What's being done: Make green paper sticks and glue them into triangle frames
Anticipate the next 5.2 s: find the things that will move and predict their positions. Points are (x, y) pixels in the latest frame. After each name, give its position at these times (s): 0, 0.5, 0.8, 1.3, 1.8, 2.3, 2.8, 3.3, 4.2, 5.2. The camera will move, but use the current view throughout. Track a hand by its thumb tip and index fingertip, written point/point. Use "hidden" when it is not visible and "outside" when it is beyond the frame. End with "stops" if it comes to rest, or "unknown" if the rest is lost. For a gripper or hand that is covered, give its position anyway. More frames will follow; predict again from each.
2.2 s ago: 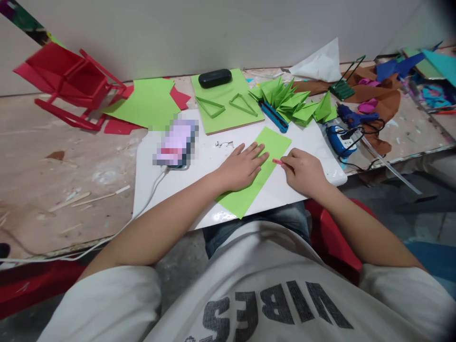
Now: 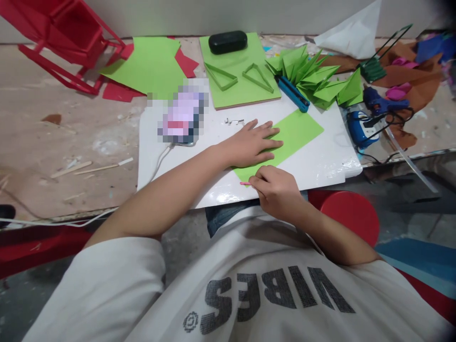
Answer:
green paper sheet: (279, 145) (280, 147) (283, 144) (274, 135) (280, 135) (288, 174) (310, 218) (289, 220) (307, 179) hidden
pink paper cutter: (247, 184) (243, 196) (304, 162) (328, 151) (331, 153) (335, 155) stops
left hand: (272, 156)/(283, 146) (272, 155)/(280, 145) (276, 174)/(278, 145) (261, 155)/(271, 147) (232, 159)/(233, 160) (249, 185)/(240, 158) unknown
right hand: (261, 183)/(251, 185) (260, 192)/(250, 196) (307, 164)/(301, 160) (327, 150)/(326, 147) (319, 158)/(326, 135) (308, 168)/(294, 165) (323, 269)/(304, 235) (304, 248)/(296, 223) (336, 202)/(325, 200) (272, 228)/(250, 192)

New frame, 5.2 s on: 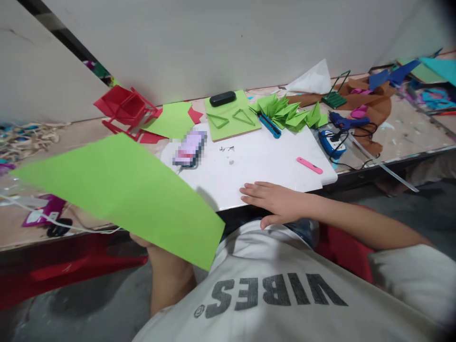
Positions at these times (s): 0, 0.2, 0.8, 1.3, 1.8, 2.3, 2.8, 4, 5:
green paper sheet: hidden hidden (174, 194) (209, 190) (259, 202) (269, 200) (267, 199) (264, 198) (259, 191)
right hand: (256, 231)/(238, 202) (260, 222)/(237, 196) (252, 190)/(240, 169) (230, 168)/(227, 154) (263, 165)/(266, 154) (271, 156)/(270, 159) (275, 153)/(271, 154) (271, 162)/(269, 159) (276, 160)/(272, 159)

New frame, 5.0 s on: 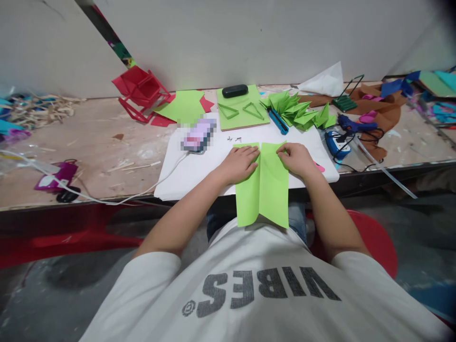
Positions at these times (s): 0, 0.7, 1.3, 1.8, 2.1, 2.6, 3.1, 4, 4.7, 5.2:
green paper sheet: (261, 183) (263, 183) (263, 180) (260, 167) (261, 169) (260, 170) (262, 170) (263, 166) (263, 169) (259, 162)
left hand: (256, 163)/(260, 151) (257, 165)/(260, 151) (252, 158)/(255, 152) (247, 149)/(249, 147) (256, 167)/(259, 155) (257, 168)/(260, 152) (258, 168)/(261, 152) (237, 182)/(247, 172) unknown
right hand: (280, 154)/(276, 154) (281, 158)/(278, 156) (279, 163)/(273, 159) (276, 156)/(274, 145) (279, 154)/(278, 151) (283, 156)/(277, 156) (283, 158)/(281, 155) (280, 162)/(279, 155) stops

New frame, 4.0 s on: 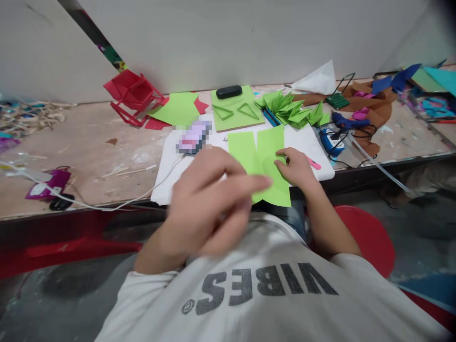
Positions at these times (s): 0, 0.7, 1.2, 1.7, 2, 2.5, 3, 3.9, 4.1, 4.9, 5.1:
green paper sheet: (259, 166) (260, 169) (255, 163) (250, 149) (250, 154) (254, 153) (255, 156) (258, 155) (261, 153) (269, 153) (272, 151)
right hand: (277, 161)/(275, 155) (277, 162)/(275, 156) (279, 163)/(266, 154) (276, 164)/(262, 154) (273, 147)/(266, 137) (275, 149)/(270, 144) (276, 150)/(271, 150) (273, 159)/(272, 152) (273, 161)/(270, 155) (273, 168)/(271, 159) (275, 171)/(271, 163)

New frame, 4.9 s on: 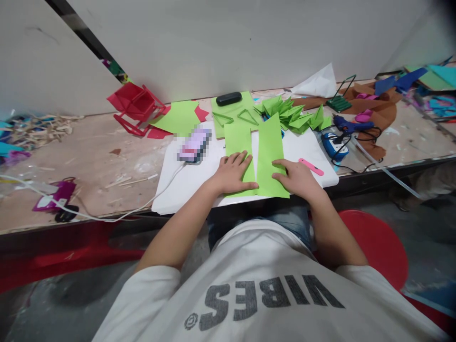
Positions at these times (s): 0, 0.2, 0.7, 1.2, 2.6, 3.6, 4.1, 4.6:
green paper sheet: (269, 159) (272, 157) (279, 151) (280, 155) (277, 159) (254, 187) (259, 188) (253, 184)
green paper strip: hidden hidden (240, 158) (240, 163) (232, 115) (230, 117) stops
right hand: (274, 174)/(272, 164) (276, 177)/(272, 168) (280, 180)/(276, 173) (281, 181)/(277, 175) (291, 178)/(284, 180) (268, 177)/(270, 171) unknown

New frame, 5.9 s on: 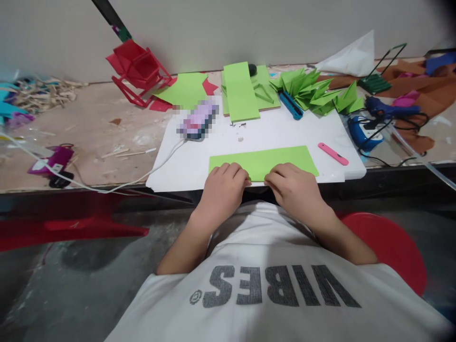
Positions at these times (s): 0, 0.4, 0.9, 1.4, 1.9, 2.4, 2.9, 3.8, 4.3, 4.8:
left hand: (243, 178)/(244, 183) (244, 178)/(244, 182) (230, 178)/(229, 183) (219, 178)/(216, 184) (214, 179)/(211, 185) (210, 179)/(207, 186) (209, 179)/(208, 186) (212, 186)/(224, 189) (233, 197)/(234, 180) (237, 202)/(239, 178)
right hand: (269, 179)/(269, 185) (267, 176)/(267, 180) (277, 173)/(277, 176) (289, 170)/(288, 173) (299, 168)/(297, 172) (304, 168)/(303, 172) (306, 168)/(306, 172) (306, 169)/(299, 172) (309, 170)/(297, 173) (291, 172)/(285, 172)

